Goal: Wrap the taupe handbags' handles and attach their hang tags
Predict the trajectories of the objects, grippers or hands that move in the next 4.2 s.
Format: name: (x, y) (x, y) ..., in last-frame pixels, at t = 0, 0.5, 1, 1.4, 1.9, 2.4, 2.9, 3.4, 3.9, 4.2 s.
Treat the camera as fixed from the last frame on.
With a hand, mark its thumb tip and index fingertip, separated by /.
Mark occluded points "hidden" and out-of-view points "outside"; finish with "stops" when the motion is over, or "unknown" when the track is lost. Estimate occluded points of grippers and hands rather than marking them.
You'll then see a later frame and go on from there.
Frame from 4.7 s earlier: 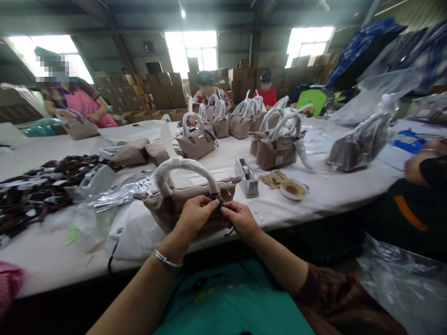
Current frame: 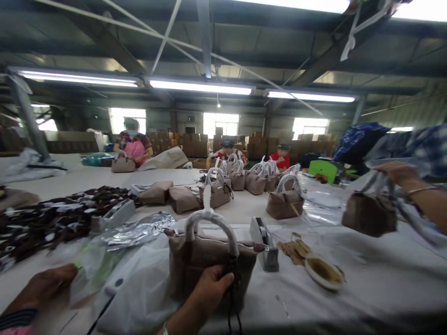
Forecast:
taupe handbag with wrapped handles: (208, 265) (209, 263) (215, 257) (207, 261) (207, 260) (208, 258) (209, 260) (206, 260) stops
white wrapping sheet: hidden hidden (443, 291) (285, 326) (250, 321) (243, 319) (234, 303) (234, 314) (235, 311) (237, 312)
left hand: (237, 273)/(237, 280) (240, 273)/(238, 278) (241, 274)/(236, 271) (237, 282)/(236, 279) (238, 284)/(237, 285) (240, 285)/(238, 289) (215, 283)/(216, 284) (233, 290)/(235, 289) (240, 285)/(239, 288) (239, 283)/(238, 287)

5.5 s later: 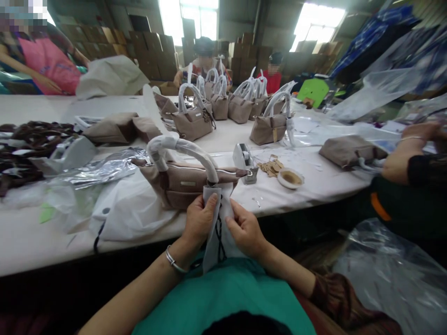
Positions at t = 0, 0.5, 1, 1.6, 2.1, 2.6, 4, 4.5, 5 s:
white wrapping sheet: (219, 226) (215, 222) (215, 222) (215, 230) (213, 226) (213, 221) (210, 227) (208, 226) (211, 224)
right hand: (226, 217)/(221, 198) (220, 222)/(212, 200) (221, 229)/(214, 219) (213, 194)/(218, 203) (228, 192)/(227, 199) (249, 159)/(251, 163) (210, 195)/(214, 200) (206, 192)/(218, 199) (216, 194)/(221, 199)

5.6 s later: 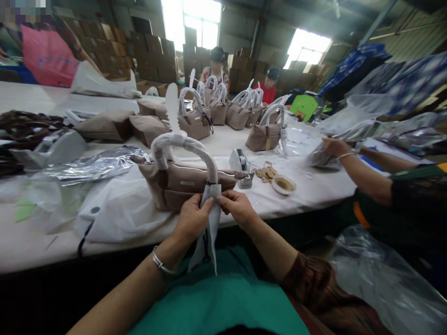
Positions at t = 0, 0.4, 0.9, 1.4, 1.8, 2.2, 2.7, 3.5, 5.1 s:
white wrapping sheet: (210, 224) (209, 228) (213, 228) (211, 225) (211, 214) (211, 200) (207, 202) (210, 203) (210, 206)
left hand: (215, 198)/(213, 200) (202, 205)/(215, 210) (213, 225)/(215, 231) (209, 235)/(215, 228) (210, 223)/(210, 228) (208, 208)/(209, 209) (206, 206)/(205, 208) (208, 209)/(208, 212) (208, 214)/(210, 213)
right hand: (219, 197)/(220, 202) (217, 202)/(218, 203) (218, 228)/(213, 226) (208, 227)/(208, 222) (212, 209)/(212, 210) (215, 197)/(214, 199) (249, 164)/(249, 168) (245, 189)/(244, 192) (208, 211)/(214, 216)

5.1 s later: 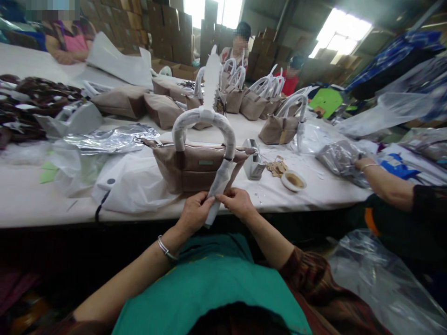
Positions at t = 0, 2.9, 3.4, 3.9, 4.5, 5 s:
taupe handbag with wrapped handles: (199, 167) hidden hidden (310, 100) (323, 86) (323, 86)
white wrapping sheet: (219, 191) hidden hidden (319, 122) stops

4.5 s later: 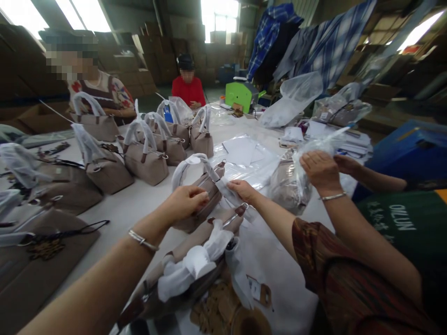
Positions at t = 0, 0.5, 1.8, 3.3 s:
left hand: (210, 194)/(208, 197) (211, 184)/(212, 186) (217, 181)/(214, 182) (148, 249)/(149, 239)

